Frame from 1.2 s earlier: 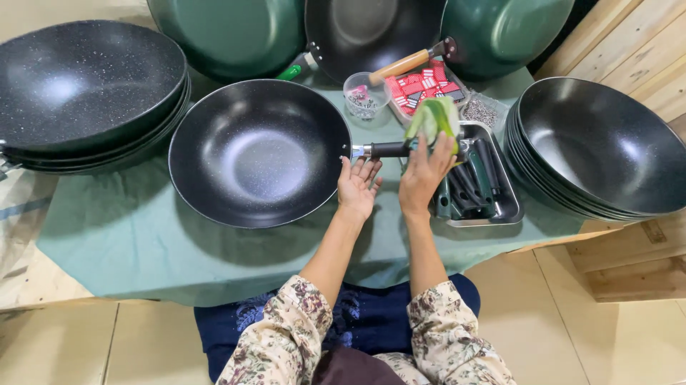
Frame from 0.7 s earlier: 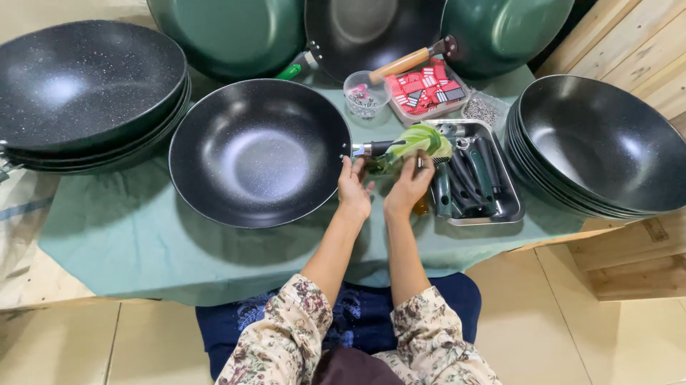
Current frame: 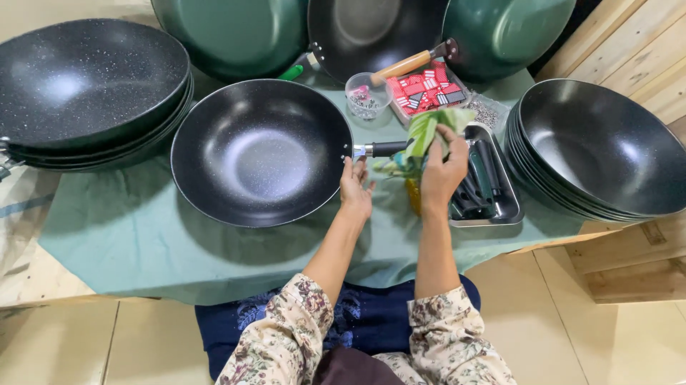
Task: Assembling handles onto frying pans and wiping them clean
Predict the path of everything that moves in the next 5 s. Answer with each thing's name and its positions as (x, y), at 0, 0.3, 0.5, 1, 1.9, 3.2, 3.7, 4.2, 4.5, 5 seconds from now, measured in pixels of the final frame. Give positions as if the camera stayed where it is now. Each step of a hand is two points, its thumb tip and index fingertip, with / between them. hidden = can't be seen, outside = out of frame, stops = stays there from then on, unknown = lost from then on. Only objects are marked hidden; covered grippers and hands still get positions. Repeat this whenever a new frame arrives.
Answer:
green frying pan with black interior and black-green handle: (265, 153) (264, 154) (263, 155) (262, 156) (261, 149) (285, 110) (277, 131) (276, 123) (283, 124) (293, 110)
green patterned wiping cloth: (427, 134) (405, 152) (372, 133) (398, 158) (384, 189) (239, 97) (198, 75) (287, 41) (235, 50) (373, 71)
left hand: (345, 155)/(363, 155) (346, 156)/(368, 155) (344, 156)/(370, 153) (344, 157)/(366, 155) (338, 179)/(337, 167) (218, 142)/(237, 154) (205, 170)/(227, 192) (196, 144)/(204, 131) (177, 117)/(185, 152) (198, 130)/(218, 160)
right hand: (435, 141)/(440, 125) (404, 130)/(413, 130) (361, 141)/(370, 134) (401, 132)/(407, 129) (403, 176)/(403, 170) (248, 105)/(246, 75) (186, 77)/(176, 55) outside/(279, 16) (225, 41)/(221, 24) (381, 43)/(372, 34)

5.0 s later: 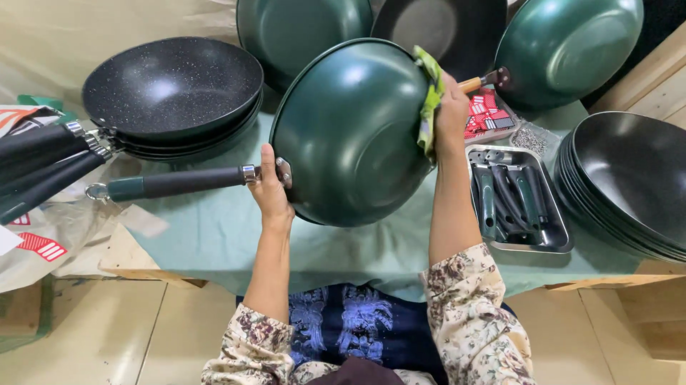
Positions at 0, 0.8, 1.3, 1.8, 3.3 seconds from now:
green frying pan with black interior and black-green handle: (352, 134) (327, 141) (338, 152) (340, 160) (363, 150)
green patterned wiping cloth: (430, 102) (386, 147) (303, 177) (411, 183) (438, 111)
left hand: (265, 145)/(277, 174) (252, 166)/(273, 179) (270, 174)/(290, 181) (272, 187)/(291, 198) (284, 186)/(306, 200)
right hand: (441, 76)/(432, 67) (394, 144)/(394, 126) (298, 205)/(288, 191) (425, 177)/(424, 167) (438, 102)/(430, 97)

